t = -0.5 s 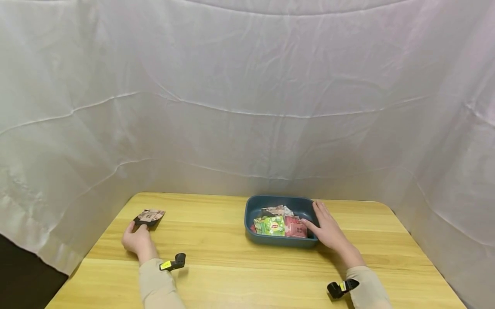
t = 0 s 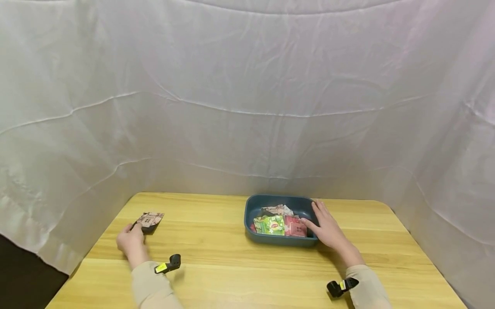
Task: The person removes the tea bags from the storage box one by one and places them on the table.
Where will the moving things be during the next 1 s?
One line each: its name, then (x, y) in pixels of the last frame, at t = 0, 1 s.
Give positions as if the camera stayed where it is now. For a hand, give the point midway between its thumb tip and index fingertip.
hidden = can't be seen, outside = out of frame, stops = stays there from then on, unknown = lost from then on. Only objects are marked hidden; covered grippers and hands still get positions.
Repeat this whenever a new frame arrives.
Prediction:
beige and black tea bag: (148, 222) (161, 218)
left hand: (136, 224) (154, 192)

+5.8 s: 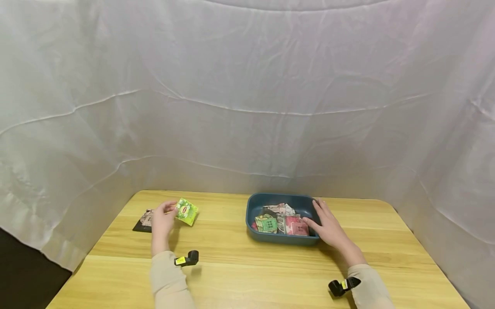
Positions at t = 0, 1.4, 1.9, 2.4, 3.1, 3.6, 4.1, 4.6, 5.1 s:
lime green Lipton tea bag: (186, 211) (177, 222) stops
left hand: (178, 205) (166, 212) (180, 192) (213, 183) (263, 197) (276, 213) (275, 216) (272, 213) (266, 207)

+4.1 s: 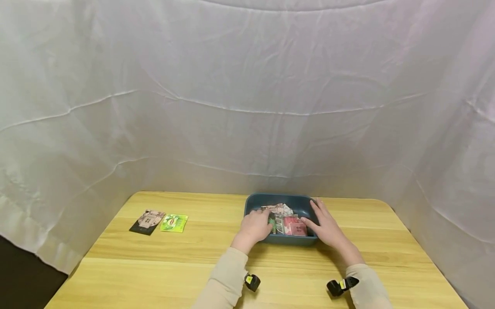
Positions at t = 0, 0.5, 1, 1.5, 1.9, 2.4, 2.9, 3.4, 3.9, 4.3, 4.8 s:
green and black tea bag: (271, 222) (271, 223) (264, 220) (249, 209) (232, 204) (209, 211) (204, 221) stops
left hand: (273, 216) (270, 213) (264, 207) (245, 200) (225, 198) (201, 206) (196, 217) (193, 218) (192, 210) (200, 200) (225, 196)

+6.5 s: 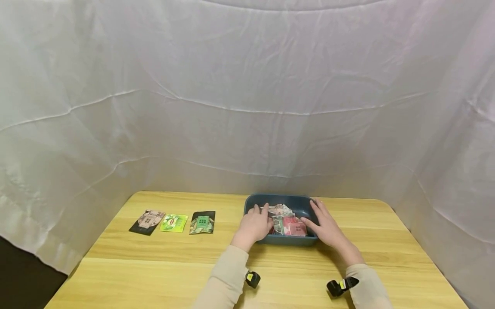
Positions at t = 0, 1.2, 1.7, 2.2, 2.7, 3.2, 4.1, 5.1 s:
red and black tea bag: (270, 225) (268, 223) (264, 220) (253, 212) (231, 205) (225, 215) (226, 224) (226, 224)
left hand: (270, 211) (267, 209) (263, 206) (250, 199) (224, 194) (219, 205) (221, 208) (265, 203)

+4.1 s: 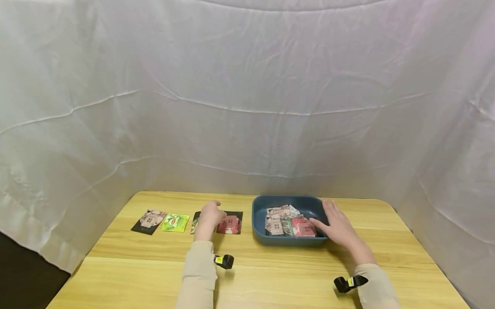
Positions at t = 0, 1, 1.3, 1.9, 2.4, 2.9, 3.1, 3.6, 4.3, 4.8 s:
beige and black tea bag: (274, 225) (274, 225) (274, 225) (275, 222) (276, 221) (278, 219) (275, 215) (264, 201) (237, 202) (198, 214)
left hand: (223, 208) (267, 203) (277, 210) (281, 220) (283, 224) (277, 211) (272, 206) (257, 197) (227, 197) (187, 210)

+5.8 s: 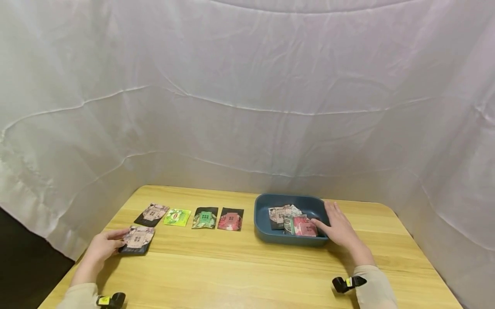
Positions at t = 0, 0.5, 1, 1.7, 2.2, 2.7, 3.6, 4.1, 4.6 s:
left hand: (128, 235) (123, 236) (129, 217) (176, 189) (218, 184) (255, 186) (283, 203) (289, 211) (287, 209)

